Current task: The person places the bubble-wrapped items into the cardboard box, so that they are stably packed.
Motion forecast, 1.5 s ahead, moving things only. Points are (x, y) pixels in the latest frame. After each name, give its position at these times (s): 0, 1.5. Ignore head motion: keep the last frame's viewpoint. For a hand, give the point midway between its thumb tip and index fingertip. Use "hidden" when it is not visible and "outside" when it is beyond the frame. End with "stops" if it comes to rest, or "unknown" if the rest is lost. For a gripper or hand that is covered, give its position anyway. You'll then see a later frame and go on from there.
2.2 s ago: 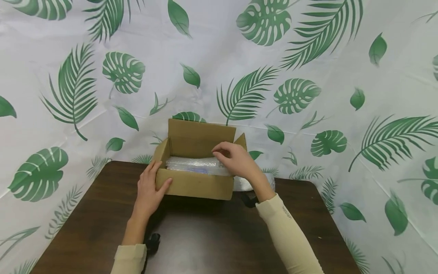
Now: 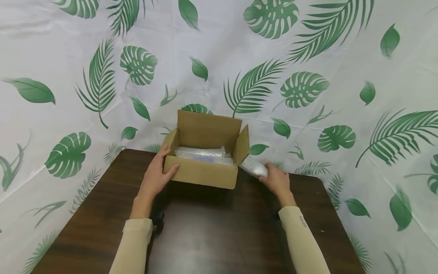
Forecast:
bubble-wrapped white item: (256, 168) (214, 115)
right hand: (264, 172) (223, 115)

